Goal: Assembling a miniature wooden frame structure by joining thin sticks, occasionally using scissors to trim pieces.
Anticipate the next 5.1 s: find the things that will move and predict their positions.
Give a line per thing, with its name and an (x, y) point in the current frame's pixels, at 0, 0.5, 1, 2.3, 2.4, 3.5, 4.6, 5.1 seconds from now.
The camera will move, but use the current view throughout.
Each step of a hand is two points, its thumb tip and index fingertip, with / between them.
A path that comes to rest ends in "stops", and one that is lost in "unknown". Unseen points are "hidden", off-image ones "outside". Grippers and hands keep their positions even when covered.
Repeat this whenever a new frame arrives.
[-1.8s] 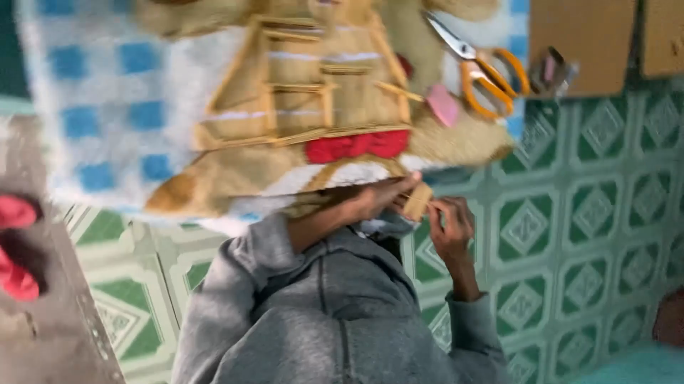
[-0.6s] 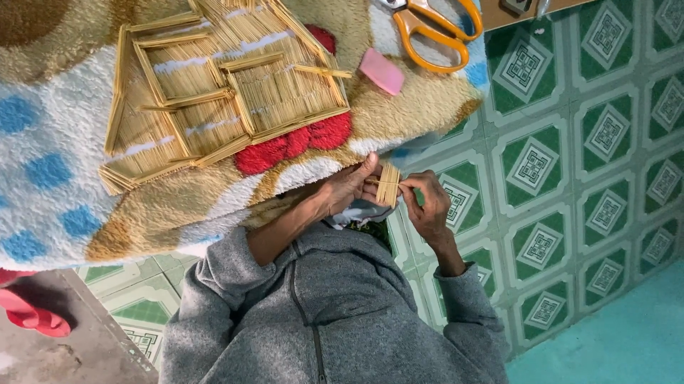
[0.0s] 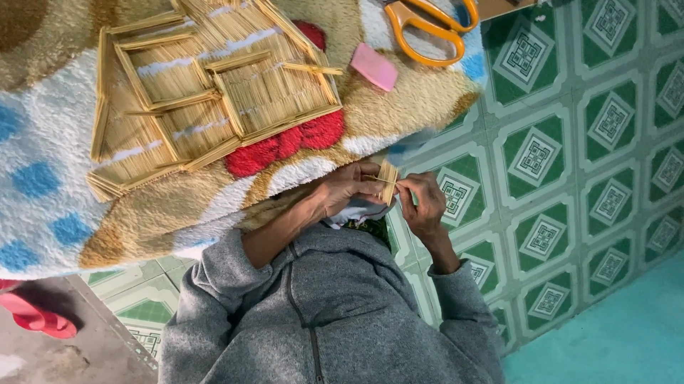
small panel of thin wooden sticks: (387, 182) (387, 183) (383, 182) (379, 190) (381, 189) (388, 188) (324, 237) (252, 231)
left hand: (388, 186)/(387, 182) (390, 186)/(395, 178) (390, 180)/(388, 179) (387, 188)/(378, 187) (386, 187)/(376, 187) (397, 187)/(391, 179) (331, 236)/(324, 235) (248, 221)/(250, 224)
right hand: (398, 182)/(398, 182) (399, 181)/(400, 182) (396, 182)/(397, 181) (375, 198)/(383, 156) (378, 202)/(383, 156) (396, 197)/(397, 189) (338, 229)/(343, 226) (263, 221)/(267, 222)

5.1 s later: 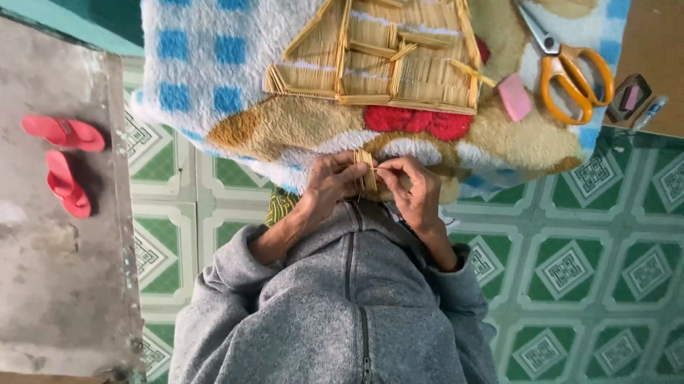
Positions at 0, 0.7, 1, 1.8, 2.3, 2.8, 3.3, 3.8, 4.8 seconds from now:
small panel of thin wooden sticks: (366, 171) (349, 172) (345, 169) (333, 164) (335, 170) (353, 176) (357, 178) (371, 179) (369, 184)
left hand: (368, 160)/(364, 166) (352, 163)/(347, 172) (351, 162)/(345, 167) (342, 160)/(338, 165) (338, 165)/(341, 167) (350, 174)/(355, 174) (352, 173)/(357, 170) (368, 175)/(374, 174) (379, 179)/(376, 184)
right hand: (381, 165)/(382, 170) (361, 181)/(357, 179) (371, 183)/(357, 173) (353, 198)/(354, 197) (357, 200)/(350, 198) (567, 79)/(569, 76) outside outside (396, 183)/(395, 162)

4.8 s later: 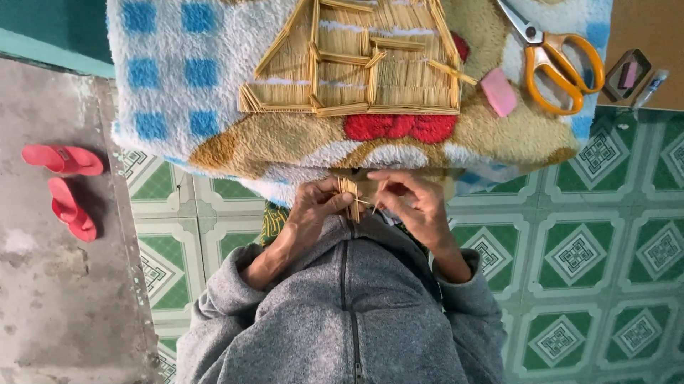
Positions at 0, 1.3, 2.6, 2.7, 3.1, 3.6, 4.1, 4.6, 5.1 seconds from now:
small panel of thin wooden sticks: (349, 199) (351, 201) (343, 190) (342, 190) (345, 191) (341, 189) (350, 193) stops
single thin wooden stick: (366, 203) (355, 196) (357, 203) (356, 202) (355, 203) (351, 199) hidden hidden hidden
left hand: (360, 194)/(358, 199) (365, 194)/(365, 197) (354, 183)/(349, 192) (353, 182)/(349, 193) (329, 189)/(348, 197) (351, 181)/(344, 196) (361, 187)/(356, 193) (367, 205)/(360, 194) (364, 201)/(359, 192)
right hand: (379, 196)/(375, 174) (353, 197)/(362, 190) (361, 211)/(367, 208) (362, 208)/(364, 211) (358, 204)/(364, 215) (354, 202)/(361, 210) (359, 198)/(366, 196) stops

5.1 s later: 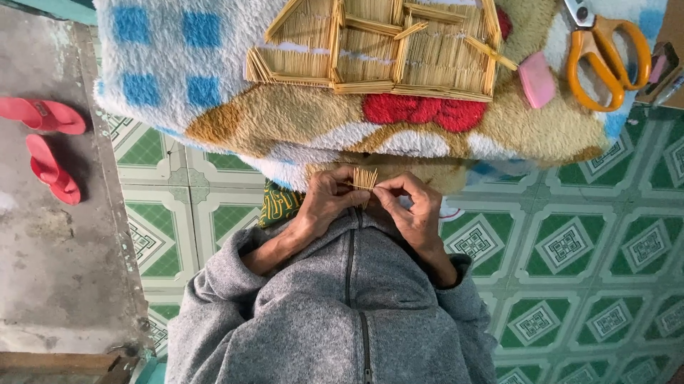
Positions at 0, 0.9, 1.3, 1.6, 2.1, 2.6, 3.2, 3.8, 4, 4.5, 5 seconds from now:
left hand: (379, 193)/(374, 183) (381, 185)/(363, 192) (389, 193)/(369, 202) (388, 196)/(374, 202) (386, 199)/(374, 204) (387, 195)/(377, 196) (382, 178)/(369, 183) (370, 176)/(362, 175) (371, 172)/(359, 176) (378, 179)/(365, 190) (382, 185)/(369, 188)
right hand: (373, 187)/(378, 188) (376, 191)/(377, 184) (386, 199)/(377, 163) (389, 202)/(372, 164) (389, 198)/(368, 169) (374, 194)/(356, 169) (373, 192)/(374, 183) (363, 202)/(380, 175) (367, 201)/(385, 168) (375, 189)/(375, 184) (374, 185)/(377, 189)

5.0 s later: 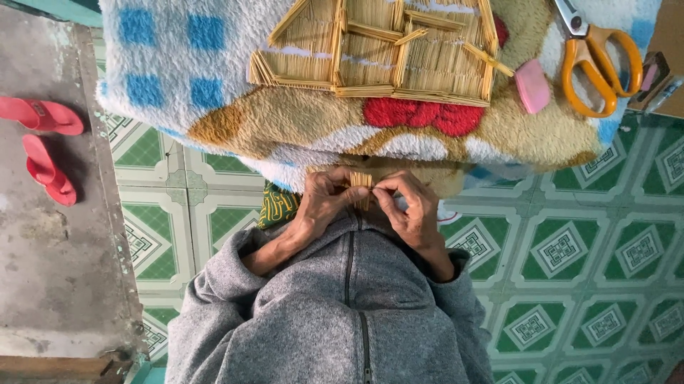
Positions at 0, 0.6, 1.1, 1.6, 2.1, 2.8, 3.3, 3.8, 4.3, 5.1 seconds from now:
left hand: (384, 186)/(371, 189) (376, 197)/(372, 187) (373, 194)/(372, 189) (379, 202)/(368, 192) (381, 201)/(375, 187) (372, 189)/(371, 188) (376, 195)/(374, 183) (372, 194)/(369, 183) stops
right hand: (375, 187)/(378, 191) (376, 186)/(378, 194) (375, 189)/(375, 196) (375, 190)/(377, 198) (373, 191)/(377, 197) (374, 187)/(376, 194) (375, 186)/(377, 192) (373, 186)/(377, 193) (372, 188)/(376, 196) (367, 188)/(372, 178)

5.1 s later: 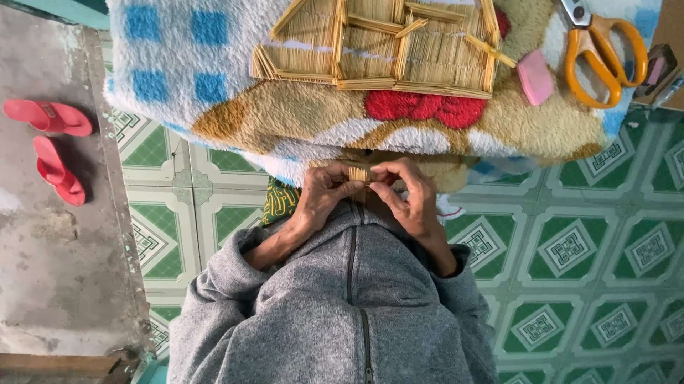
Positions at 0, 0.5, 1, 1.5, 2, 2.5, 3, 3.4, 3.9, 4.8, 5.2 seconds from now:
small panel of thin wooden sticks: (359, 179) (357, 181) (359, 180) (360, 178) (373, 186) (373, 183) (374, 193) (370, 195) (367, 194) (369, 198) (365, 188)
orange-handled scissors: (591, 38) (591, 38) (591, 38) (591, 38) (595, 34) (633, 91) (457, 194) (455, 191) (453, 192) (452, 196) (483, 183)
left hand: (374, 182)/(368, 180) (373, 183)/(368, 180) (374, 187)/(368, 184) (373, 188)/(369, 181) (377, 190)/(373, 194) (378, 188)/(382, 185) (377, 198)/(382, 193) (373, 201)/(372, 204) (371, 200)/(372, 203) (373, 202)/(368, 208) (372, 195)/(373, 198)
right hand: (369, 180)/(374, 170) (363, 174)/(354, 163) (367, 176)/(355, 164) (588, 124)/(589, 126) (609, 78)/(636, 38) (639, 139)/(670, 106) (487, 217)/(486, 182) (480, 215)/(477, 182) (478, 215)/(473, 185) (481, 213)/(473, 185) (510, 209)/(509, 177)

